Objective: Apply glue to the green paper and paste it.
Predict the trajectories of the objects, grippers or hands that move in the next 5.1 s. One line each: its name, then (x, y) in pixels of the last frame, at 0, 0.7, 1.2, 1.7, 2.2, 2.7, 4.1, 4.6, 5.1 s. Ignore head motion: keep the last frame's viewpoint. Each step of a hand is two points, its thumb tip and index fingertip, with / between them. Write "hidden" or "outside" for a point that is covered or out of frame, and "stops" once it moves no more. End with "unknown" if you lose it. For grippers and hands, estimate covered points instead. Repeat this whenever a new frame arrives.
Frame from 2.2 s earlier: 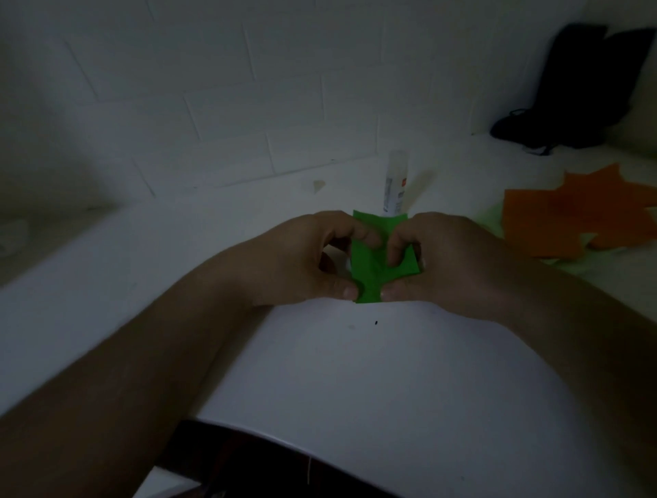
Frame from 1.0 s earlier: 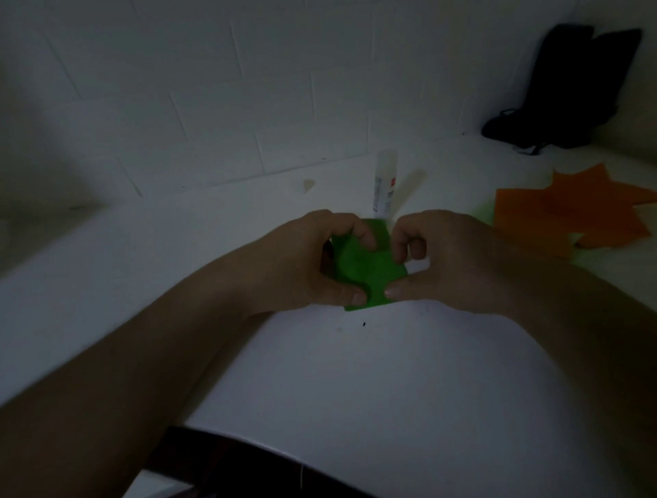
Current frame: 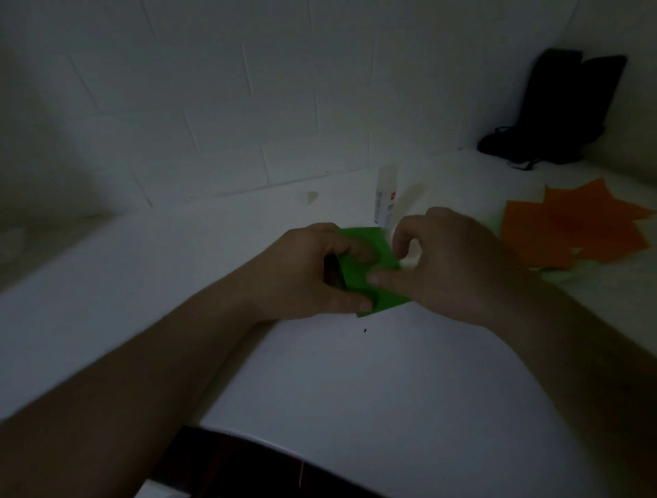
left hand: (370, 307)/(374, 257) (365, 301)/(378, 245) (366, 306)/(382, 283) (366, 310)/(381, 296) (368, 311)/(373, 292) (346, 299)/(338, 290) (370, 275)/(368, 247) (360, 285)/(342, 236) (354, 269)/(330, 224)
right hand: (366, 281)/(400, 260) (394, 276)/(436, 260) (378, 277)/(415, 272) (394, 281)/(429, 267) (364, 279)/(404, 271) (375, 279)/(410, 271) (389, 260)/(424, 264) (375, 258)/(416, 264) (356, 255)/(401, 271)

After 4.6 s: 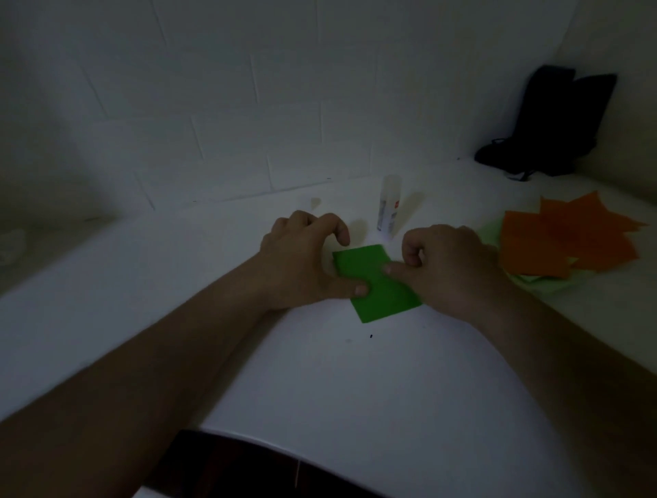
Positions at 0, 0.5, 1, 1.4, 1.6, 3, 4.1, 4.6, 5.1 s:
green paper square: (376, 282) (374, 283) (375, 283) (377, 283) (377, 284) (377, 284) (379, 284) (391, 241) (368, 219)
left hand: (366, 291)/(347, 243) (359, 275)/(335, 230) (364, 262)/(330, 225) (341, 260)/(317, 223) (361, 260)/(329, 224) (333, 248)/(341, 246) (362, 244)/(364, 228) (363, 230)/(363, 243) (335, 207)/(326, 189)
right hand: (380, 265)/(419, 272) (361, 262)/(405, 278) (363, 252)/(405, 272) (384, 243)/(421, 265) (357, 249)/(402, 270) (399, 245)/(386, 248) (370, 242)/(373, 242) (405, 198)/(403, 212) (371, 246)/(364, 239)

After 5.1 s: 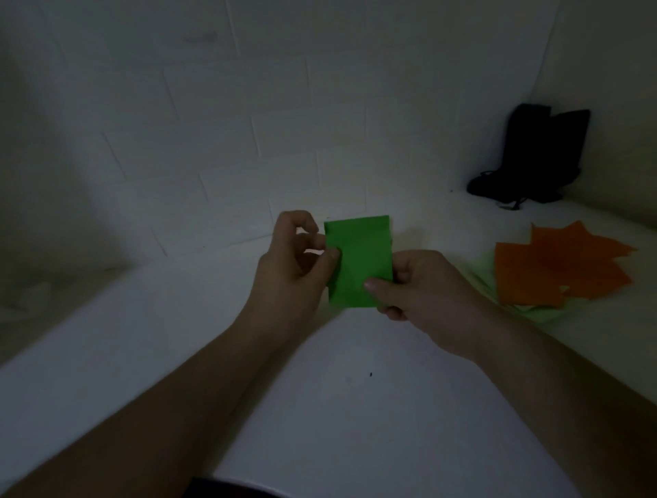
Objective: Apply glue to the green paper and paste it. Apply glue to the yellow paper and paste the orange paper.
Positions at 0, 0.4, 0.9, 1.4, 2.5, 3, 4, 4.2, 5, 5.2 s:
green paper square: (360, 262) (353, 251) (250, 284) (144, 313) (162, 312) stops
yellow paper square: (469, 316) (469, 316) (469, 316) (469, 316) (490, 317) (417, 322) (413, 314) (411, 314) (398, 328) (395, 329)
single orange paper square: (528, 274) (528, 274) (528, 274) (528, 274) hidden (512, 277) (521, 298) (521, 299) (489, 282) (489, 282)
pale green paper sheets: (536, 313) (536, 313) (536, 313) (536, 313) (536, 313) (536, 313) (536, 313) (536, 313) (501, 255) (530, 281)
stack of orange papers: (579, 260) (579, 260) (579, 260) (579, 260) (579, 260) (587, 246) (553, 259) (587, 259) stops
left hand: (331, 250)/(321, 236) (342, 279)/(336, 223) (226, 319)/(224, 256) (113, 339)/(136, 320) (484, 327)/(471, 281) (409, 341)/(421, 291) (407, 328)/(406, 286) (402, 328)/(406, 287) (395, 346)/(395, 302) (396, 348)/(393, 298)
right hand: (366, 285)/(359, 278) (368, 283)/(361, 276) (271, 317)/(272, 286) (212, 332)/(203, 313) (486, 275)/(459, 261) (530, 278)/(497, 257) (545, 245)/(529, 237) (500, 286)/(496, 256) (485, 259)/(482, 225) (397, 251)/(411, 224)

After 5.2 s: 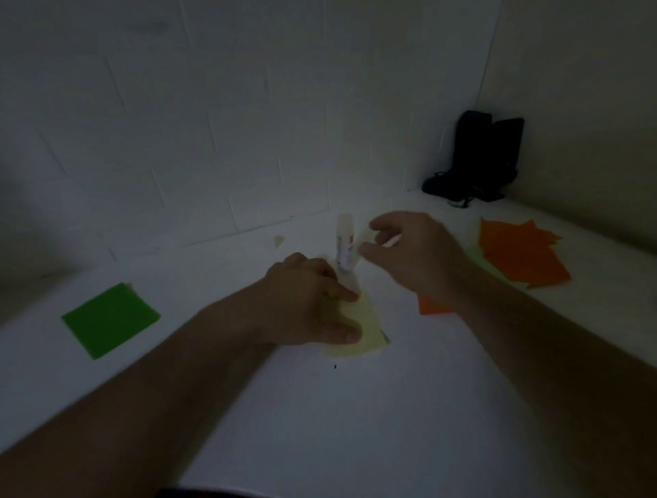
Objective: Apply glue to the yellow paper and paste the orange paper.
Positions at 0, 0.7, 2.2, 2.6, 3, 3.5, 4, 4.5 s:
yellow paper square: (356, 321) (330, 324) (350, 343) (354, 351) (356, 352) (361, 349) (361, 355) (353, 344)
glue stick: (345, 242) (384, 203) (351, 272) (343, 285) (334, 290) (355, 260) (340, 284) (369, 288)
left hand: (359, 340)/(356, 293) (308, 334)/(320, 320) (371, 397)/(361, 354) (377, 384)/(359, 339) (378, 400)/(363, 349) (396, 394)/(374, 336) (393, 394)/(375, 351) (355, 376)/(363, 334)
right hand: (358, 248)/(371, 221) (365, 210)/(366, 196) (334, 267)/(342, 276) (326, 280)/(337, 294) (317, 289)/(335, 298) (337, 249)/(346, 274) (320, 285)/(337, 293) (354, 287)/(367, 295)

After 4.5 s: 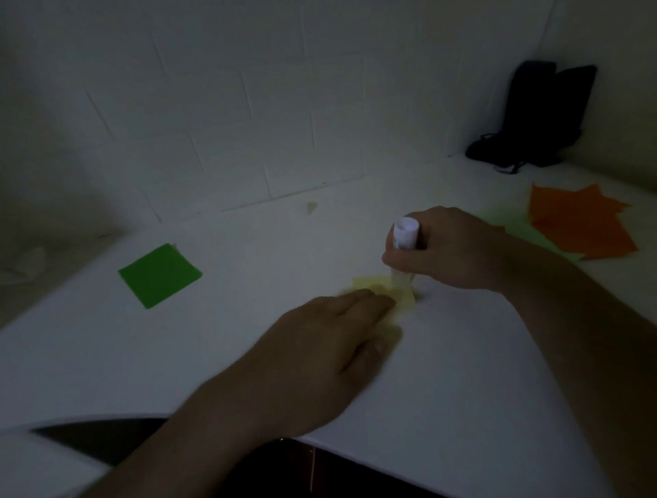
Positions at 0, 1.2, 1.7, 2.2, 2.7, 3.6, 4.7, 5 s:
yellow paper square: (386, 300) (393, 308) (396, 307) (393, 303) (392, 301) (396, 312) stops
glue stick: (403, 253) (357, 243) (368, 250) (395, 248) (405, 240) (357, 257) (373, 261) (395, 257)
left hand: (386, 335)/(395, 297) (398, 368)/(392, 321) (406, 367)/(394, 314) (404, 365)/(397, 310) (408, 370)/(419, 315) (411, 387)/(416, 323) (407, 369)/(403, 323) (386, 354)/(389, 318)
right hand: (387, 251)/(401, 260) (339, 236)/(350, 256) (351, 246)/(369, 261) (379, 248)/(398, 258) (388, 244)/(402, 251) (341, 260)/(364, 269) (348, 260)/(370, 263) (374, 255)/(395, 271)

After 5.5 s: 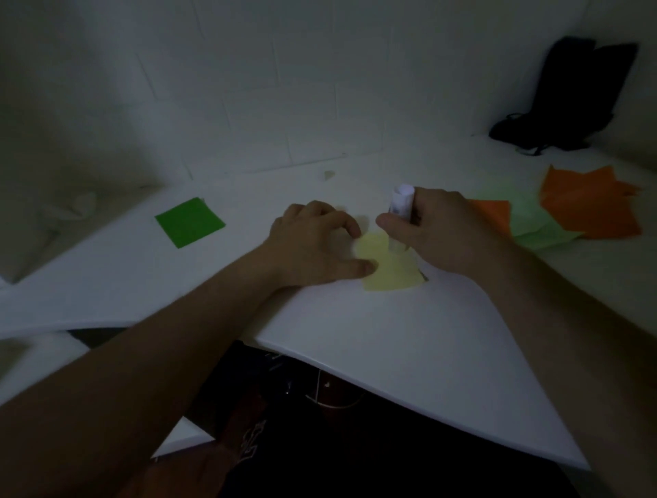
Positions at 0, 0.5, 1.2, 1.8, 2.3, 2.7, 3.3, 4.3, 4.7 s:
glue stick: (400, 217) (412, 196) (364, 222) (415, 188) (382, 224) (390, 226) (419, 226) (396, 229) (380, 228)
left hand: (373, 268)/(358, 235) (375, 272)/(361, 232) (374, 274)/(361, 226) (377, 275)/(363, 219) (377, 277)/(368, 224) (377, 276)/(372, 223) (380, 279)/(377, 228) (379, 284)/(376, 214) (379, 284)/(373, 230)
right hand: (381, 215)/(398, 230) (392, 188)/(414, 208) (346, 220)/(362, 232) (401, 173)/(408, 202) (361, 221)/(378, 235) (370, 226)/(383, 238) (404, 223)/(426, 239) (377, 223)/(394, 232) (363, 227)/(371, 229)

